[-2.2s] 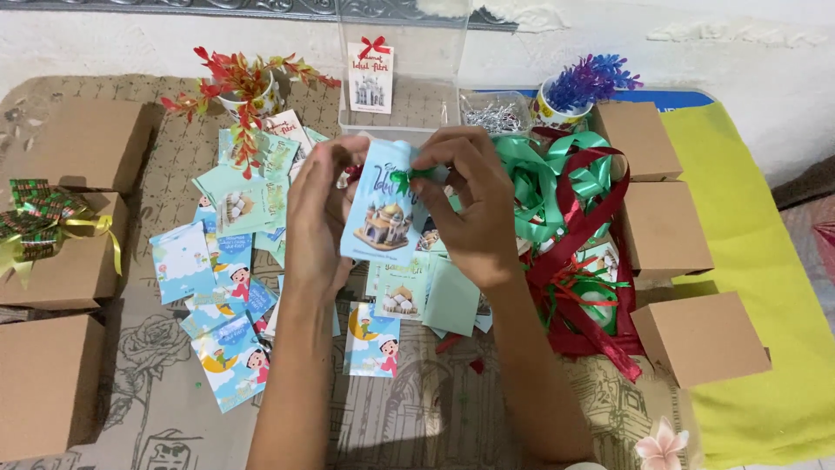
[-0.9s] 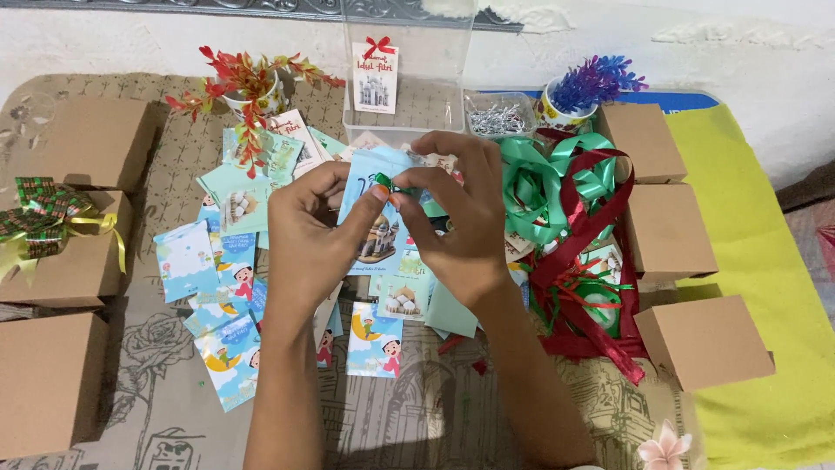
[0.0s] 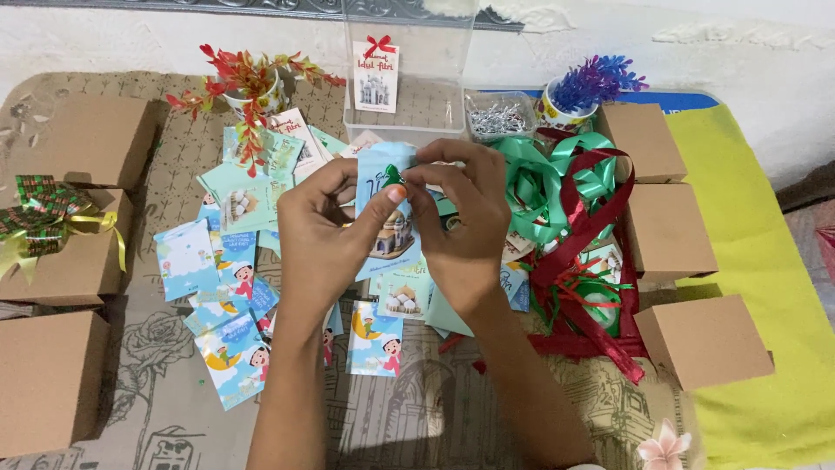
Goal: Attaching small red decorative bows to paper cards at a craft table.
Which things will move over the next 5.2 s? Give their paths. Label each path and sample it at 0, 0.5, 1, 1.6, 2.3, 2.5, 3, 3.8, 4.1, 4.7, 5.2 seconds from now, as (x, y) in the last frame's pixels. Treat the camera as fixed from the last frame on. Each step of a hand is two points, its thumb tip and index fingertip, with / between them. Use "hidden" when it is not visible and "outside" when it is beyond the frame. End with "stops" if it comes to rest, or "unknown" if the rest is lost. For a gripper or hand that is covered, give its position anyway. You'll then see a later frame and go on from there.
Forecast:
light blue mosque card: (386, 209) (385, 203) (388, 201) (396, 202) (402, 208) (403, 211) (410, 208) (399, 203) (404, 193) (408, 187) (412, 191)
small green ribbon bow: (393, 176) (395, 177) (395, 175) (402, 177) (412, 176) (411, 177) (416, 177) (402, 179) (407, 175) (415, 178) (417, 182)
left hand: (398, 182)/(392, 174) (378, 169)/(382, 187) (374, 172)/(379, 190) (382, 177)/(390, 165) (384, 181)/(393, 174) (386, 183)/(396, 172) (395, 186)/(404, 172) (384, 184)/(389, 173) (394, 185)/(398, 171) (398, 192)/(405, 174) (398, 195)/(407, 168)
right hand: (412, 178)/(405, 177) (400, 177)/(395, 180) (412, 179)/(406, 179) (415, 173)/(410, 174) (418, 185)/(448, 133) (426, 185)/(464, 123) (426, 182)/(462, 126) (418, 176)/(418, 184) (418, 172)/(423, 180) (424, 171)/(426, 177) (433, 173)/(433, 181)

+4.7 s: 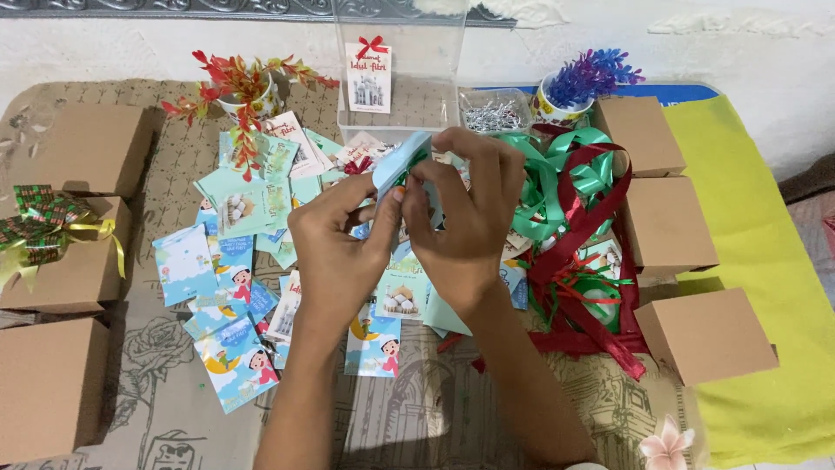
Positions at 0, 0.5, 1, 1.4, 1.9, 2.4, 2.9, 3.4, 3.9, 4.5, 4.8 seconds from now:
light blue mosque card: (398, 187) (402, 190) (400, 191) (389, 195) (389, 191) (392, 192) (393, 194) (386, 195) stops
left hand: (388, 192)/(394, 174) (388, 195)/(397, 167) (394, 190)/(395, 168) (380, 181)/(384, 169) (374, 179)/(378, 169) (383, 183)/(384, 177) (378, 183)/(385, 183) (373, 187)/(376, 171) (375, 186)/(376, 165) (369, 184)/(375, 163) (369, 183)/(378, 165)
right hand: (413, 170)/(415, 176) (422, 172)/(422, 180) (415, 170)/(419, 178) (398, 175)/(405, 183) (402, 173)/(404, 177) (404, 174)/(406, 177) (406, 175)/(409, 178) (405, 180)/(404, 182) (411, 176)/(404, 179) (407, 173)/(398, 173) (410, 174)/(398, 173)

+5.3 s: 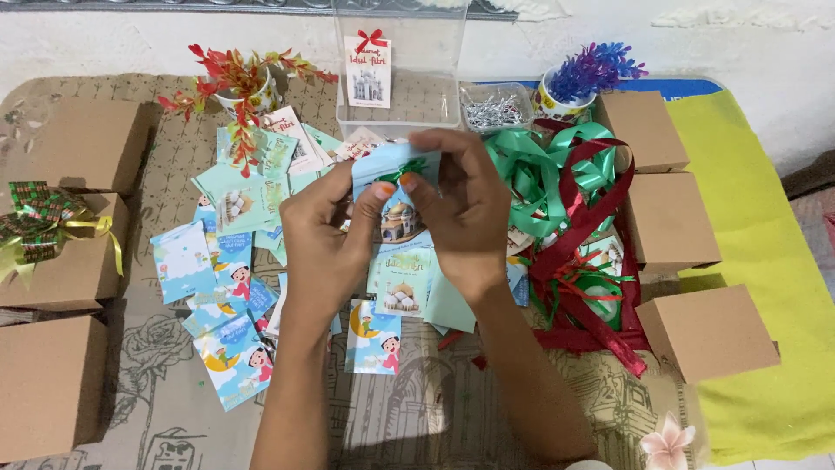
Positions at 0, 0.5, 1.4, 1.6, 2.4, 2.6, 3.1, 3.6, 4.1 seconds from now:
light blue mosque card: (394, 197) (394, 198) (395, 200) (394, 206) (381, 222) (383, 221) (379, 218) (386, 218) (376, 204)
small green ribbon bow: (401, 171) (399, 173) (399, 174) (397, 173) (386, 177) (387, 178) (383, 173) (394, 174) (369, 158)
left hand: (375, 181)/(384, 163) (374, 185)/(383, 164) (375, 191)/(386, 164) (383, 184)/(389, 168) (370, 182)/(380, 180) (366, 182)/(378, 180) (357, 180)/(369, 176) (375, 173)/(383, 170) (354, 164)/(363, 159)
right hand: (410, 175)/(422, 136) (410, 172)/(422, 150) (409, 168)/(431, 158) (405, 172)/(429, 158) (399, 182)/(395, 155) (390, 185)/(387, 158) (401, 179)/(394, 167) (410, 184)/(388, 179) (368, 198)/(391, 159)

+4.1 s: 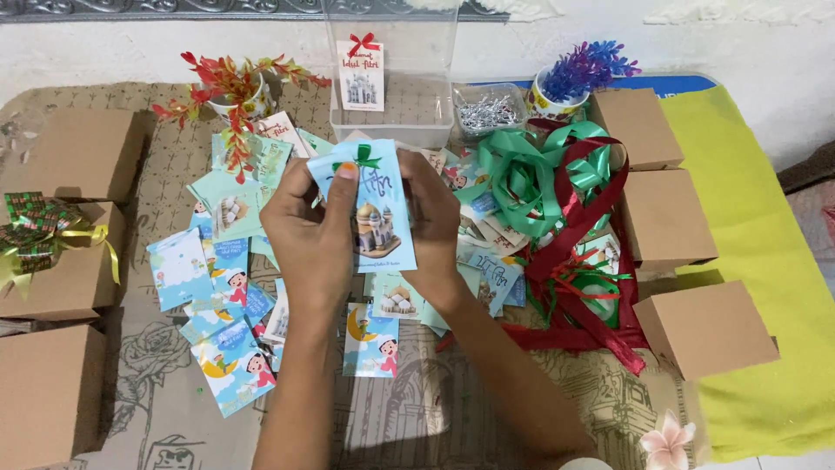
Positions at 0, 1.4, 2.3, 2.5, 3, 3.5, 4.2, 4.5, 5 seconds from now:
light blue mosque card: (367, 206) (370, 203) (370, 202) (371, 196) (371, 199) (379, 206) (383, 216) (385, 209) (391, 198)
small green ribbon bow: (359, 161) (373, 161) (372, 163) (376, 165) (375, 166) (381, 176) (384, 188) (375, 178) (379, 170)
left hand: (343, 166)/(353, 162) (353, 165)/(360, 159) (352, 165)/(360, 161) (356, 165)/(362, 164) (359, 164)/(354, 151) (353, 172)/(363, 158) (360, 175)/(373, 177) (351, 166)/(366, 167) (355, 165)/(372, 160)
right hand: (359, 201)/(381, 161) (383, 192)/(369, 180) (394, 170)/(366, 174) (416, 149)/(405, 121) (408, 157)/(395, 145) (411, 156)/(402, 160) (404, 166)/(397, 174) (397, 164)/(394, 145) (399, 162)/(393, 161)

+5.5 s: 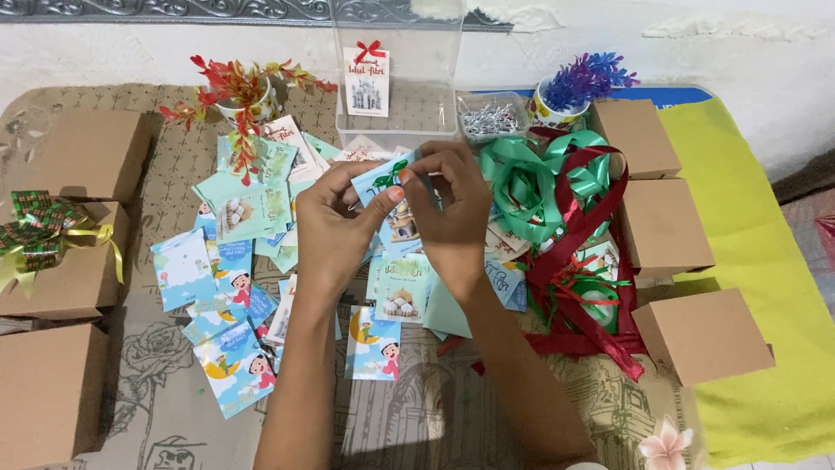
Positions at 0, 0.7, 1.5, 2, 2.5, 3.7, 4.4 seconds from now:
light blue mosque card: (397, 206) (386, 209) (384, 214) stops
small green ribbon bow: (390, 176) (386, 176) (385, 179) (382, 178) stops
left hand: (398, 187)/(386, 172) (371, 174)/(375, 168) (368, 177)/(376, 177) (369, 178)/(378, 180) (373, 185)/(377, 178) (375, 187)/(378, 183) (361, 194)/(364, 188)
right hand: (409, 172)/(408, 176) (391, 189)/(397, 190) (395, 184)/(414, 163) (394, 186)/(396, 186) (392, 184)/(393, 192) (395, 186)/(388, 183) (404, 168)/(397, 172)

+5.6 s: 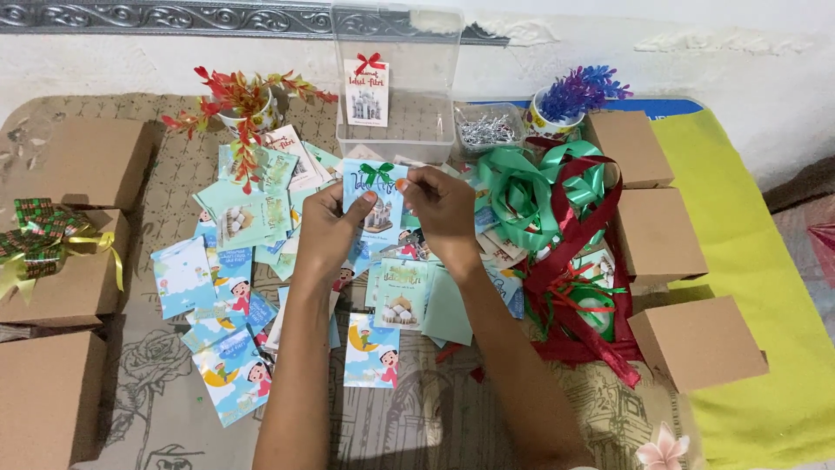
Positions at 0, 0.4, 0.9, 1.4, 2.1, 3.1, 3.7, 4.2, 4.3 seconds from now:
light blue mosque card: (373, 202) (377, 199) (380, 178) (424, 93) (420, 100) stops
small green ribbon bow: (376, 172) (379, 172) (380, 152) (428, 69) (423, 82) stops
left hand: (377, 189)/(382, 193) (379, 189)/(385, 192) (375, 196)/(378, 202) (347, 195)/(354, 187) (336, 196)/(341, 187) stops
right hand: (408, 180)/(400, 187) (411, 176)/(403, 183) (411, 188)/(407, 189) (442, 118)/(440, 121) (436, 108)/(442, 110) (438, 98)/(438, 115) (409, 130)/(415, 139) (405, 128)/(404, 131) (394, 125)/(389, 126)

